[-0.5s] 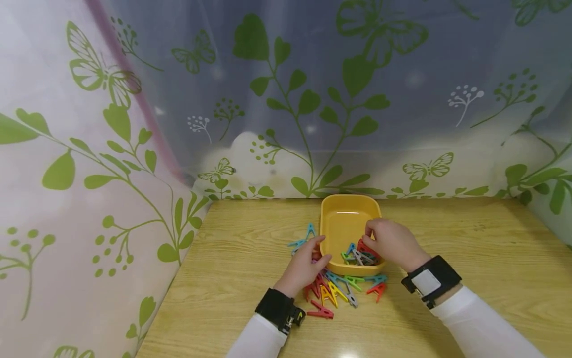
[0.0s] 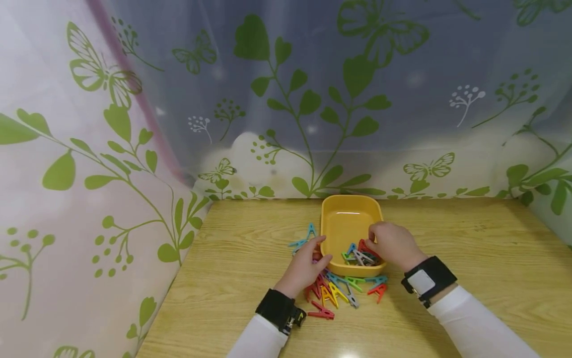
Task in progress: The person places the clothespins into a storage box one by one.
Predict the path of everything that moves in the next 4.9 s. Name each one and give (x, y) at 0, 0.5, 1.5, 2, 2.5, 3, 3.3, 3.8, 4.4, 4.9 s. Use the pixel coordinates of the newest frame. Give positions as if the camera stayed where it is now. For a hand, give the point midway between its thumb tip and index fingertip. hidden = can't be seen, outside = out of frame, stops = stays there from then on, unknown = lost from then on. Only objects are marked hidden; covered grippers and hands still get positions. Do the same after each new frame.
red clothespin: (321, 311) (321, 311) (321, 311) (321, 311) (313, 312) (314, 317) (321, 302) (355, 247) (359, 258) (359, 259)
right hand: (365, 240) (366, 245) (333, 298) (321, 310) (312, 308) (315, 311) (323, 297) (353, 252) (360, 257) (359, 256)

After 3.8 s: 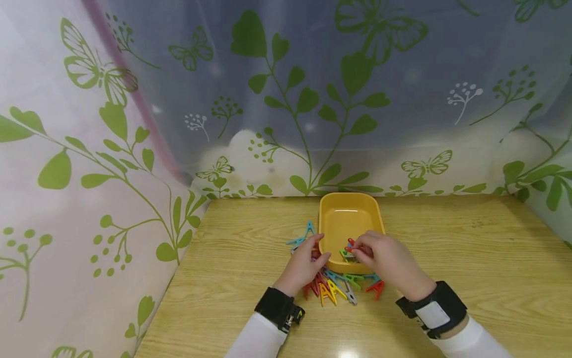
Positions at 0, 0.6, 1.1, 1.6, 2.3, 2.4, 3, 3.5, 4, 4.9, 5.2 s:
red clothespin: (353, 245) (358, 256) stops
gray clothespin: (350, 294) (350, 294) (350, 294) (350, 294) (347, 289) (347, 289) (347, 290) (346, 283) (360, 246) (364, 249) (364, 250)
right hand: (351, 250) (358, 255) (357, 254) (343, 270) (342, 289) (343, 290) (346, 292) (341, 282) (354, 248) (363, 246) (364, 247)

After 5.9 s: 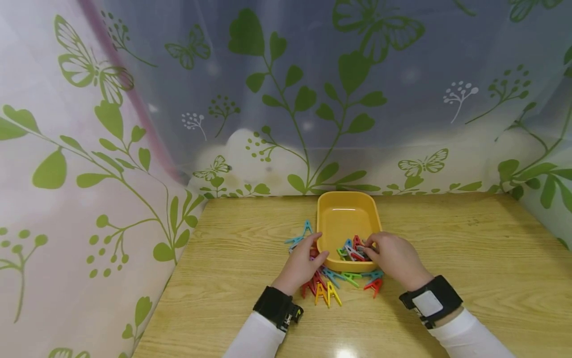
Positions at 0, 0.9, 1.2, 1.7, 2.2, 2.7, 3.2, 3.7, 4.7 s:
light blue clothespin: (333, 277) (333, 277) (333, 277) (330, 275) (331, 276) (333, 280) (340, 280) (349, 249) (355, 247)
right hand: (361, 247) (335, 271) (333, 277) (335, 281) (338, 282) (342, 283) (347, 273) (357, 249) (364, 247)

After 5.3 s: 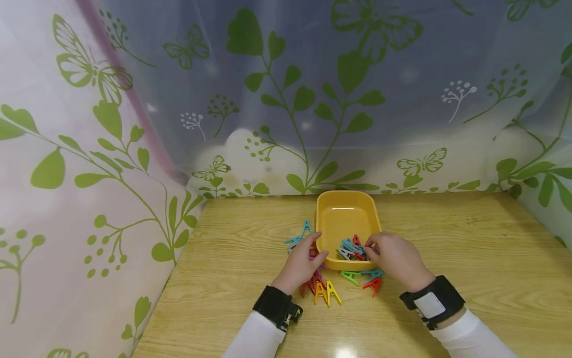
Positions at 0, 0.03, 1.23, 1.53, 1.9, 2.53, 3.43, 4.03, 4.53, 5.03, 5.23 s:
yellow clothespin: (333, 292) (333, 292) (333, 292) (331, 291) (332, 291) (334, 290) (352, 244) (358, 244) stops
right hand: (362, 246) (362, 246) (337, 285) (335, 293) (337, 295) (343, 284) (359, 248) (365, 247) stops

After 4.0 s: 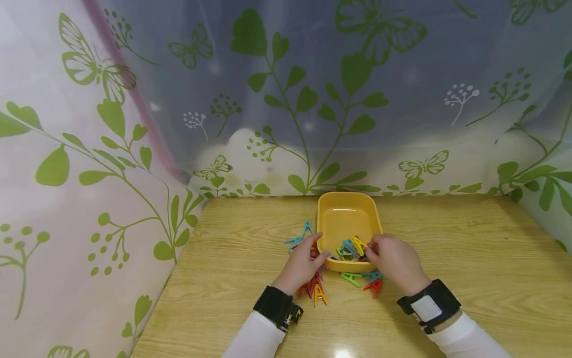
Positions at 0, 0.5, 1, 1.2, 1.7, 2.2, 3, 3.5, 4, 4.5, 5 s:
green clothespin: (351, 278) (351, 278) (351, 278) (351, 278) (351, 278) (351, 278) (349, 279) (350, 283) (348, 277) (358, 250) (366, 244)
right hand: (365, 249) (368, 250) (365, 249) (365, 248) (356, 252) (349, 281) (355, 282) (357, 282) (353, 273) (363, 252) (370, 247)

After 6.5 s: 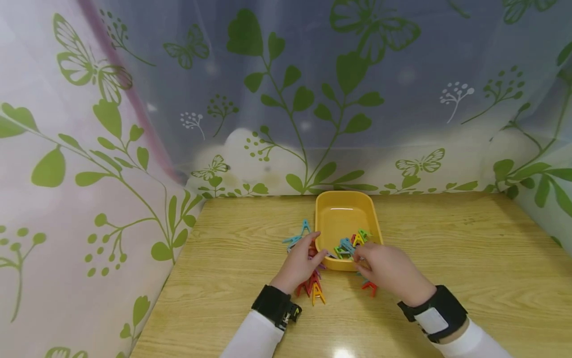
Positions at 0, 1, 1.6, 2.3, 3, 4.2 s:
red clothespin: (370, 287) (365, 285) (364, 283) (370, 238) (370, 242) (371, 245)
right hand: (353, 262) (360, 284) (355, 281) (360, 238) (362, 236) (356, 269)

